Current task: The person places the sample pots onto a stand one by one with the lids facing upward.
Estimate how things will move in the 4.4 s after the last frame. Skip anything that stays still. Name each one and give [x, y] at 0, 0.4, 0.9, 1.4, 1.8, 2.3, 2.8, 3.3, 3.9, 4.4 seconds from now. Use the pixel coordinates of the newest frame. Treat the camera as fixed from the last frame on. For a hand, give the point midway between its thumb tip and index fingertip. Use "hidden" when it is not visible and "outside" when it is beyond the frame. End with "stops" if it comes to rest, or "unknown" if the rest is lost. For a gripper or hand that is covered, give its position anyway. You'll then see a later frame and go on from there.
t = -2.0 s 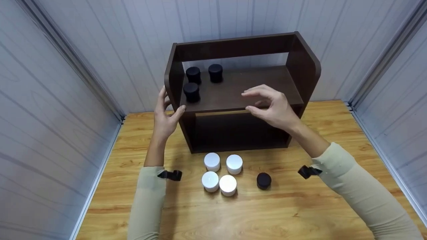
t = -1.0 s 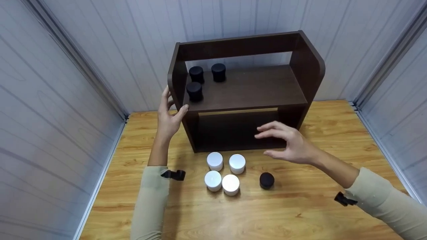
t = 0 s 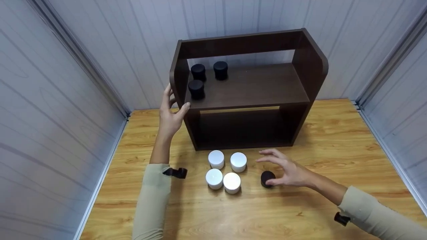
black sample pot: [268, 179] [268, 179] [268, 180] [268, 179] [268, 179] [269, 173] [268, 166] [267, 157] [261, 138] [256, 119]
right hand: [259, 171] [259, 177] [261, 179] [262, 181] [261, 181] [263, 174] [263, 169] [262, 161] [255, 142] [249, 121]

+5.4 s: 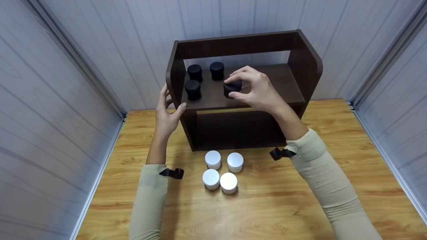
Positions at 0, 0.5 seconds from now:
black sample pot: [232, 88] [225, 82]
right hand: [226, 88] [218, 81]

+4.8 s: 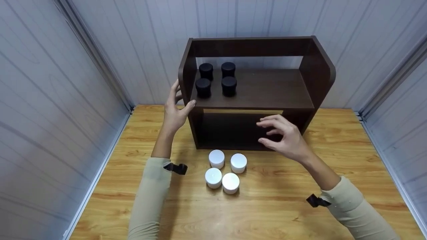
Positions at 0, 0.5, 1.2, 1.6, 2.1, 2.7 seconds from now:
right hand: [256, 132] [249, 143] [242, 157] [238, 162] stops

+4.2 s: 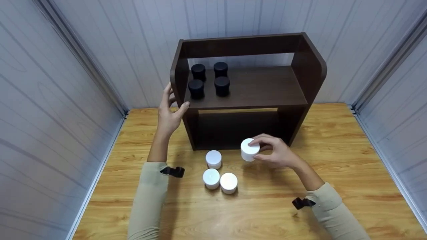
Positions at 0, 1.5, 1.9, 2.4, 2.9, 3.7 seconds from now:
white sample pot: [250, 149] [263, 99] [259, 82] [254, 68] [252, 67] [247, 68]
right hand: [249, 151] [264, 99] [258, 80] [252, 66] [249, 64] [244, 64]

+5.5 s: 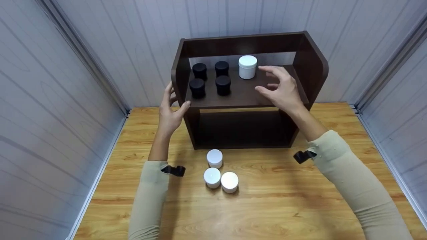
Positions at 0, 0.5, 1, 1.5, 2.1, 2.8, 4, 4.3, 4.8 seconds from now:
right hand: [256, 77] [257, 91] [256, 108] [257, 130] [250, 151] [240, 171] [226, 185] stops

